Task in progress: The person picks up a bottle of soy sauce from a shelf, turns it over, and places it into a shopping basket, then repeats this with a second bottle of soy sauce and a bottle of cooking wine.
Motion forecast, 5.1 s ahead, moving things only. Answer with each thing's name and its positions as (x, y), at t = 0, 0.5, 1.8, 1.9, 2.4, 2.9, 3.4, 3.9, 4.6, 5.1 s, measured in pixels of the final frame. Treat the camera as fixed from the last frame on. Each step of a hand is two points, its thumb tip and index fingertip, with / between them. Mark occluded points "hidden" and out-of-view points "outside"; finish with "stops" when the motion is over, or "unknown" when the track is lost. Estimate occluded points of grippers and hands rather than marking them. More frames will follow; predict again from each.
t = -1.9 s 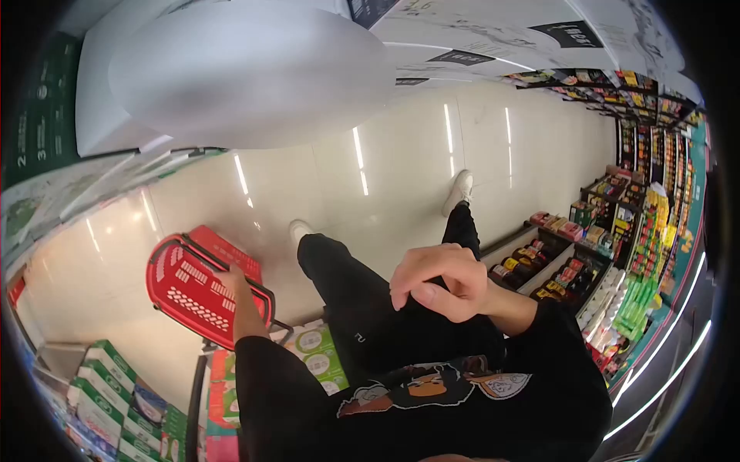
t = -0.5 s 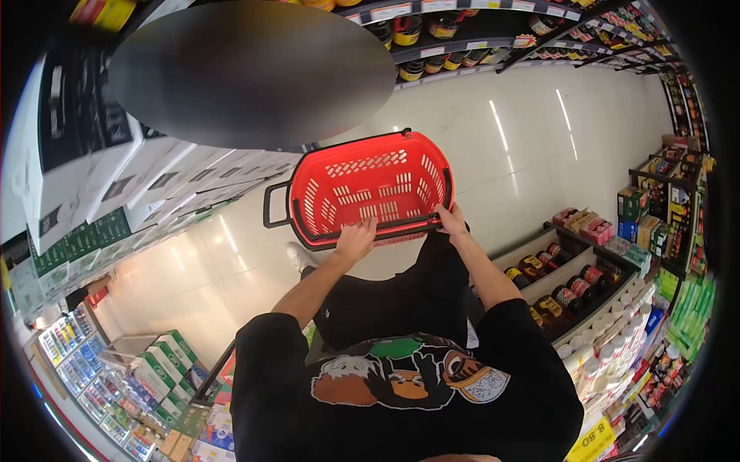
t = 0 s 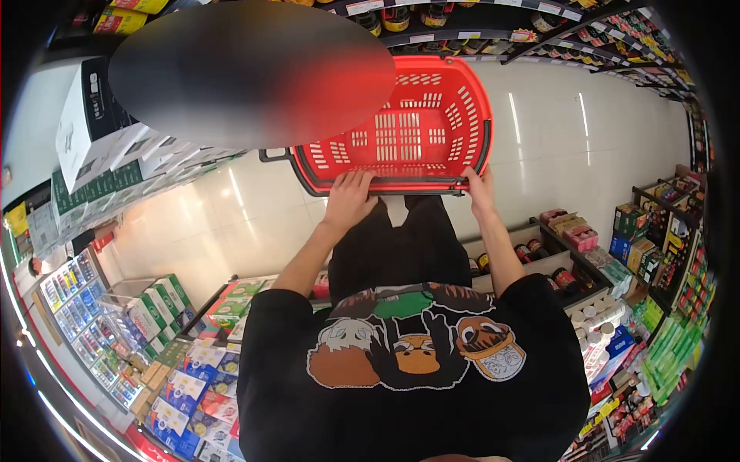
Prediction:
red shopping basket with black handles: (391, 129) (387, 129) (297, 167) (296, 173) (260, 184) (261, 175) (270, 164) (275, 159) (278, 152) (276, 149)
left hand: (374, 196)/(373, 173) (378, 204)/(362, 179) (257, 175)/(249, 188) (262, 182)/(256, 190) (236, 206)/(232, 224) (243, 198)/(241, 216) (251, 191)/(248, 213) (256, 185)/(253, 203) (265, 179)/(262, 196) (266, 178)/(264, 189)
right hand: (464, 169)/(468, 158) (469, 158)/(470, 149) (361, 182)/(357, 182) (355, 185)/(352, 185) (324, 188)/(331, 191) outside outside outside (253, 3)/outside (213, 14)/(226, 1)

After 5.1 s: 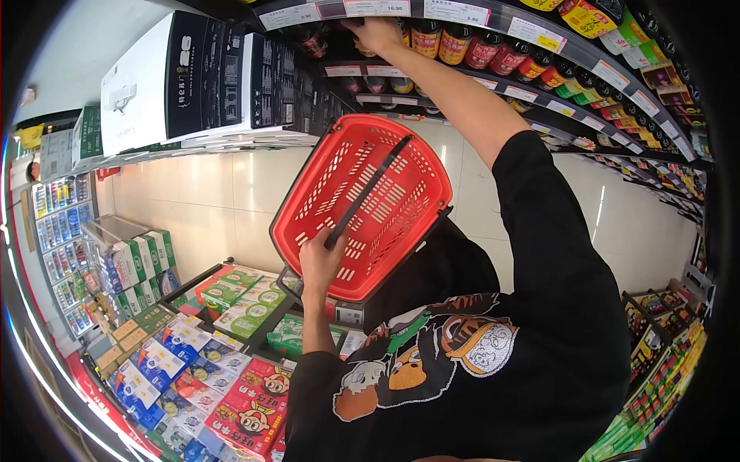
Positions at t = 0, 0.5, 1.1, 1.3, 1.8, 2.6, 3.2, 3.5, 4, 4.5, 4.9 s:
red shopping basket with black handles: (361, 204) (358, 207) (353, 214) (349, 219) (362, 235) (474, 327) (551, 305) (539, 293) (498, 275) (505, 284) (520, 282)
soy sauce bottle with yellow label and gold cap: (365, 40) (360, 35) (365, 49) (393, 69) (474, 252) (515, 302) (572, 288) (581, 289) (579, 283) (558, 281) (563, 270)
left hand: (345, 231)/(336, 237) (346, 232)/(337, 240) (342, 239)/(332, 248) (339, 241)/(329, 249) (351, 250)/(347, 237) (493, 344)/(489, 315) (550, 302)/(538, 283) (535, 282)/(523, 273) (497, 274)/(484, 262) (500, 282)/(491, 269) (518, 274)/(512, 256)
right hand: (339, 23)/(355, 13) (344, 29)/(356, 17) (351, 65)/(356, 41) (377, 88)/(385, 53) (525, 188)/(492, 189) (614, 252)/(588, 265) (605, 295)/(597, 268) (621, 286)/(591, 278) (613, 281)/(584, 275) (586, 278)/(557, 277) (599, 260)/(565, 265)

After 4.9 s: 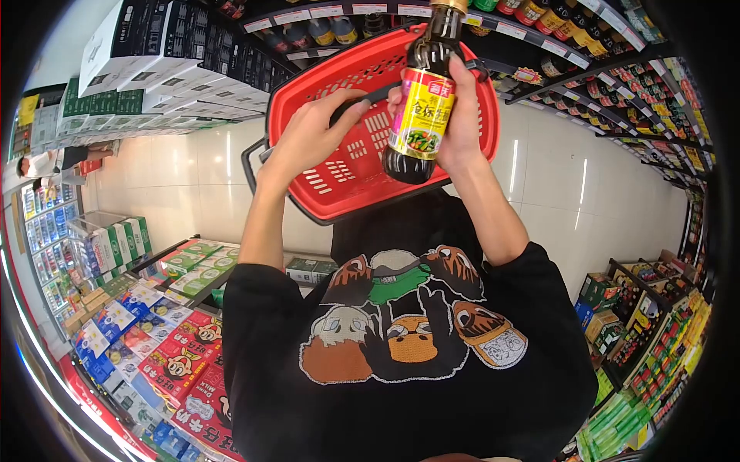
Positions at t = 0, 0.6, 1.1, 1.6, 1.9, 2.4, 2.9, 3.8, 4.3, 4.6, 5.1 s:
red shopping basket with black handles: (376, 127) (423, 126) (431, 109) (457, 114) (434, 108) (416, 105) (372, 108) (359, 109) (374, 107) (376, 109) (372, 101)
soy sauce bottle with yellow label and gold cap: (427, 98) (469, 98) (474, 111) (418, 101) (439, 77) (435, 108) (440, 124) (470, 139) (474, 143) (471, 142) (502, 133)
left hand: (358, 107)/(356, 98) (312, 150)/(312, 161) (284, 77)/(292, 93) (443, 105)/(433, 108) (430, 137)/(417, 134) (366, 80)/(366, 86) (345, 72)/(343, 81) (409, 75)/(403, 79) (385, 85)/(375, 81) (369, 90)/(363, 84) (379, 71)/(378, 71)
right hand: (457, 58)/(406, 74) (501, 71)/(460, 77) (492, 89)/(465, 98) (419, 75)/(413, 85) (435, 66)/(428, 74) (425, 85)/(420, 102) (430, 124)/(428, 110) (469, 158)/(459, 115) (469, 159)/(464, 119) (464, 154)/(461, 120) (501, 140)/(492, 110)

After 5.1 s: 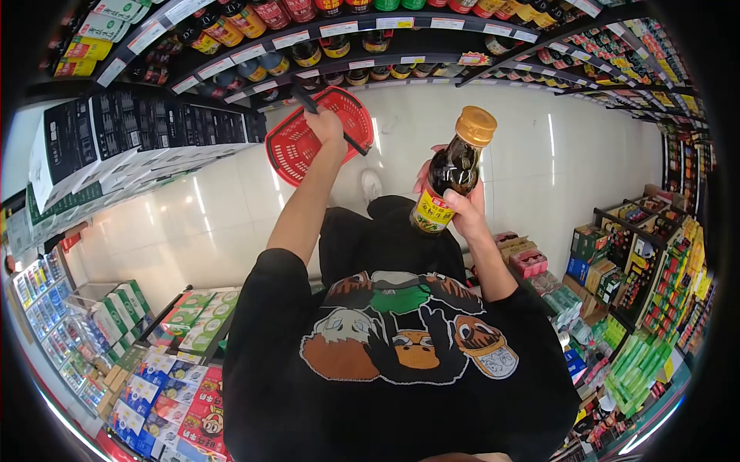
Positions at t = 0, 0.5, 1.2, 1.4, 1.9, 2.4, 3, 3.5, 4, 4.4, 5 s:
red shopping basket with black handles: (317, 136) (306, 157) (292, 173) (294, 163) (292, 157) (285, 158) stops
soy sauce bottle with yellow label and gold cap: (449, 179) (430, 160) (383, 122) (377, 106) (370, 71) (307, 44) (248, 72) (198, 94) (203, 98) (193, 101) (204, 88)
left hand: (315, 106)/(314, 105) (275, 153)/(274, 149) (277, 81)/(283, 78) (275, 65)/(283, 62) (268, 71)/(273, 73) (282, 96)/(311, 93) (266, 145)/(264, 109) (173, 180)/(244, 131) (168, 161)/(241, 130) (193, 162)/(228, 129) (204, 146)/(224, 122)
right hand: (447, 195)/(435, 148) (429, 175)/(412, 131) (369, 141)/(373, 93) (361, 127)/(369, 82) (355, 87)/(358, 55) outside/(285, 18) (277, 11)/(224, 62) (242, 15)/(205, 40) (202, 20)/(179, 60) (176, 27)/(166, 60) (171, 57)/(189, 42)

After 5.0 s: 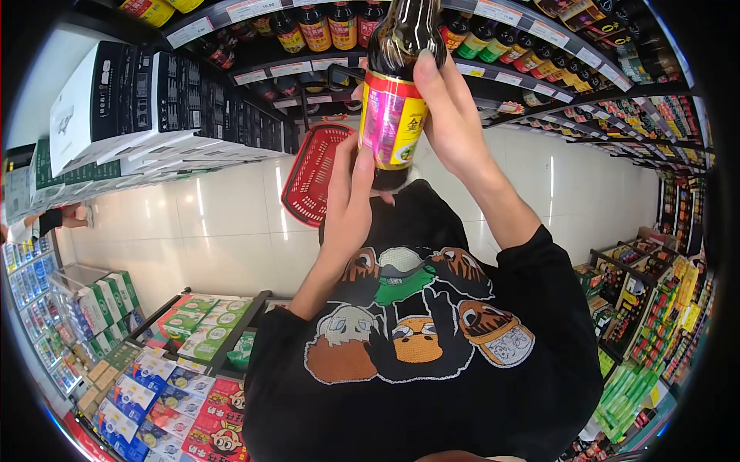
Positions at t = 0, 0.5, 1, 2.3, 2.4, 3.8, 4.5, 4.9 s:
soy sauce bottle with yellow label and gold cap: (399, 98) (406, 115) (437, 171) (479, 295) (475, 290) (338, 185) (349, 160) (353, 160)
left hand: (372, 154)/(376, 135) (414, 175)/(395, 152) (412, 220)/(423, 209) (440, 283)/(495, 322) (440, 278)/(496, 314) (352, 205)/(324, 173) (357, 162)/(348, 152) (358, 160)/(350, 150)
right hand: (416, 57)/(393, 43) (412, 105)/(408, 81) (449, 160)/(426, 130) (530, 226)/(492, 212) (523, 218)/(484, 203) (327, 197)/(327, 173) (342, 163)/(344, 152) (351, 167)/(354, 163)

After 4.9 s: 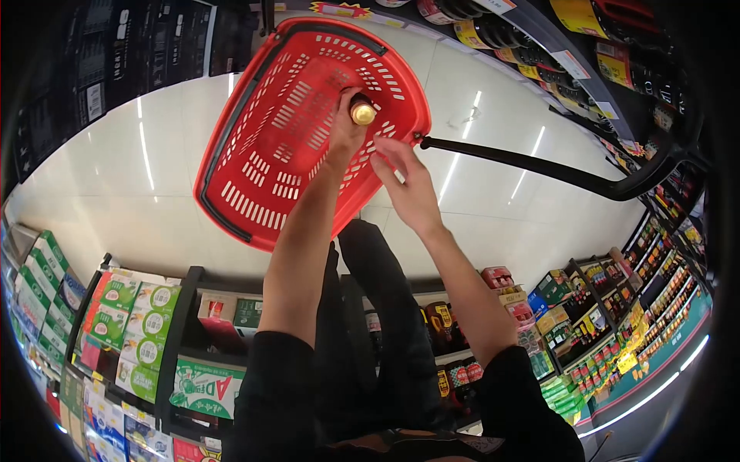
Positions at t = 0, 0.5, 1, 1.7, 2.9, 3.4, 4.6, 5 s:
left hand: (373, 114)/(361, 88) (372, 123)/(356, 91) (357, 251)/(359, 227) unknown
right hand: (374, 161)/(379, 142) (377, 158)/(378, 143) (411, 267)/(410, 236) unknown

